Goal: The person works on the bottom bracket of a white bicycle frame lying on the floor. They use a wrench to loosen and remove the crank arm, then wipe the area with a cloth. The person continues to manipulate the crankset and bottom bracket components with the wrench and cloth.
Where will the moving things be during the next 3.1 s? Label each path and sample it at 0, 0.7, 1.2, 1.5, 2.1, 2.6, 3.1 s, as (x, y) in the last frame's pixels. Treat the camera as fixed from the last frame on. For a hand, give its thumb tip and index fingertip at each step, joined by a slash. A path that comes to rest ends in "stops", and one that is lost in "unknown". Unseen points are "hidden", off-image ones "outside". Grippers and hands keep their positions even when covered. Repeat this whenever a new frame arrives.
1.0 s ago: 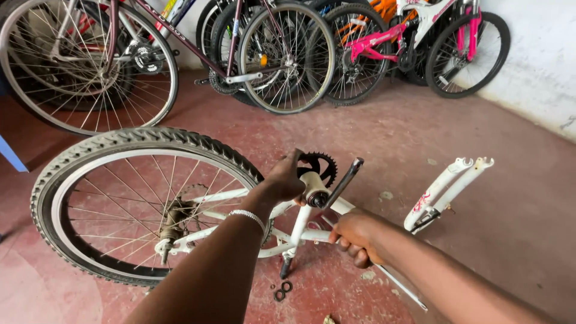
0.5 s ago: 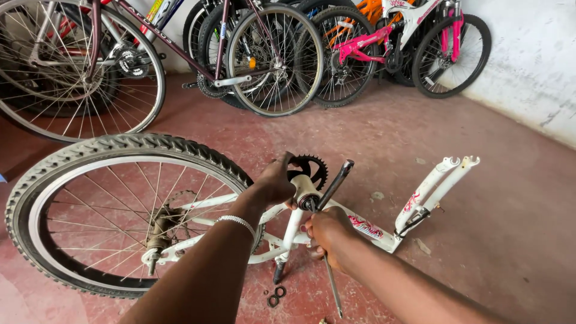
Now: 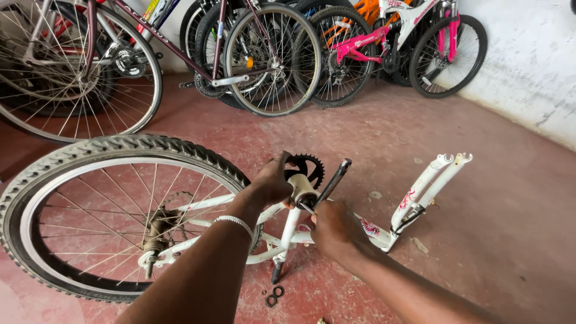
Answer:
long thin metal tool: (308, 209) (308, 212) (341, 255) (340, 259) (348, 260) (355, 262) (306, 212)
right hand: (315, 223)/(318, 228) (313, 216)/(307, 225) (315, 215)/(304, 224) (312, 215)/(301, 224) (341, 193)/(340, 199) (316, 214)/(313, 231) (311, 216)/(310, 228)

